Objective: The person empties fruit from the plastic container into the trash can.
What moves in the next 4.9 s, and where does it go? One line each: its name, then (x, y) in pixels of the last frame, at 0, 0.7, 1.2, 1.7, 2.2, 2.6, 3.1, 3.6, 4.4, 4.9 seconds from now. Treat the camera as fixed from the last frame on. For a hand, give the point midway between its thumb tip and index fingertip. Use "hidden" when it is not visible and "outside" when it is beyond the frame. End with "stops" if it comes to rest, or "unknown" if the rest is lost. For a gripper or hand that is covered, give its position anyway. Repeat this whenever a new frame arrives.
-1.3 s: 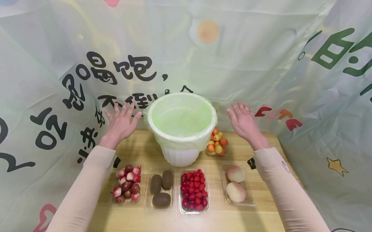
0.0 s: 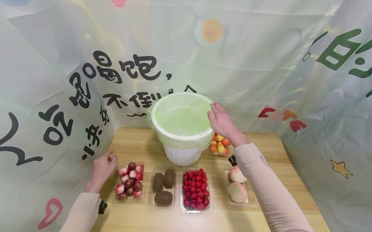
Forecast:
clear plastic fruit container: (130, 182) (130, 182) (129, 182) (128, 182) (126, 173) (126, 160) (127, 137) (129, 118) (150, 98) (168, 95)
bunch of pink and dark red fruit: (130, 181) (130, 181) (130, 180) (129, 181) (127, 171) (126, 157) (127, 135) (129, 116) (150, 97) (168, 96)
left hand: (115, 154) (119, 171) (122, 175) (121, 175) (119, 166) (117, 152) (118, 129) (120, 111) (143, 92) (159, 89)

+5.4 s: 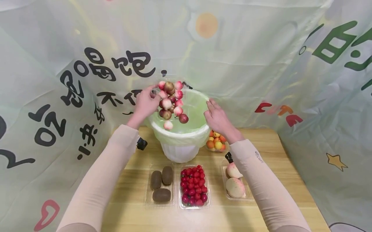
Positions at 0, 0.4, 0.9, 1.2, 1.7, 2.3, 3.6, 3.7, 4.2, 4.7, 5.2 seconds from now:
clear plastic fruit container: (171, 99) (172, 98) (172, 95) (172, 95) (172, 96) (171, 95) (169, 93) (168, 93) (139, 88) (116, 116) (115, 143)
bunch of pink and dark red fruit: (171, 102) (172, 101) (172, 96) (171, 97) (172, 95) (172, 101) hidden hidden hidden hidden hidden
left hand: (161, 89) (161, 89) (161, 85) (160, 85) (160, 86) (160, 85) (157, 84) (156, 83) (127, 82) (98, 113) (106, 137)

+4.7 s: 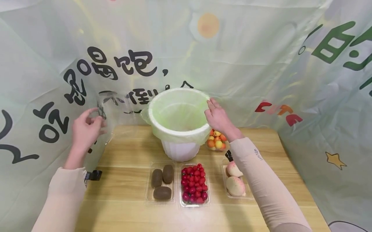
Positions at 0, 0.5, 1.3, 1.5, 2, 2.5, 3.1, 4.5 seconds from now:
clear plastic fruit container: (118, 115) (117, 142) (124, 170) (124, 175) (126, 180) stops
left hand: (100, 111) (107, 135) (116, 165) (117, 169) (117, 172) (116, 170) (129, 155) (149, 173)

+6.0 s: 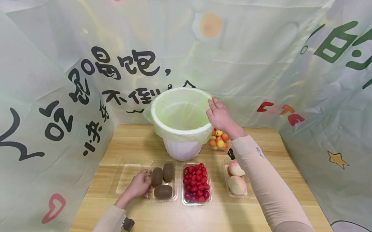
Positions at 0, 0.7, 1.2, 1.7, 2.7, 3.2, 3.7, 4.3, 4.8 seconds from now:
clear plastic kiwi container: (162, 182) (160, 179) (160, 175) (161, 171) (161, 142) (166, 113) (171, 93) (174, 92) (176, 92)
three brown kiwis: (163, 180) (162, 178) (162, 174) (163, 171) (163, 143) (167, 113) (172, 97) (175, 96) (176, 95)
left hand: (154, 177) (152, 174) (151, 169) (151, 164) (150, 135) (154, 109) (160, 92) (161, 89) (162, 89)

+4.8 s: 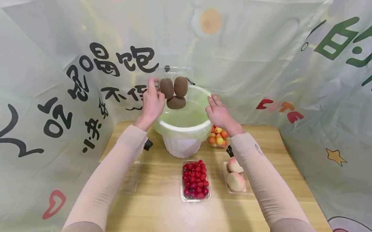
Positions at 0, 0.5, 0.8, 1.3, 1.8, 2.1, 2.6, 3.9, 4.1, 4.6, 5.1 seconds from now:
clear plastic kiwi container: (175, 90) (174, 88) (173, 88) (173, 87) (172, 84) (171, 84) (170, 84) (163, 84) (162, 86) (159, 111) (157, 133)
left hand: (161, 86) (161, 85) (160, 85) (160, 85) (159, 84) (158, 84) (155, 83) (154, 89) (152, 92) (146, 106) (145, 126)

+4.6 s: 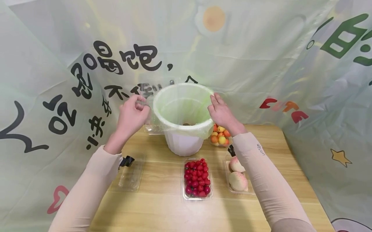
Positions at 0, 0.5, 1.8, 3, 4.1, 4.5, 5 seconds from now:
clear plastic kiwi container: (162, 110) (159, 131) (161, 169) (160, 178) stops
left hand: (149, 104) (148, 124) (152, 166) (150, 171) (176, 165) (185, 168) (186, 168)

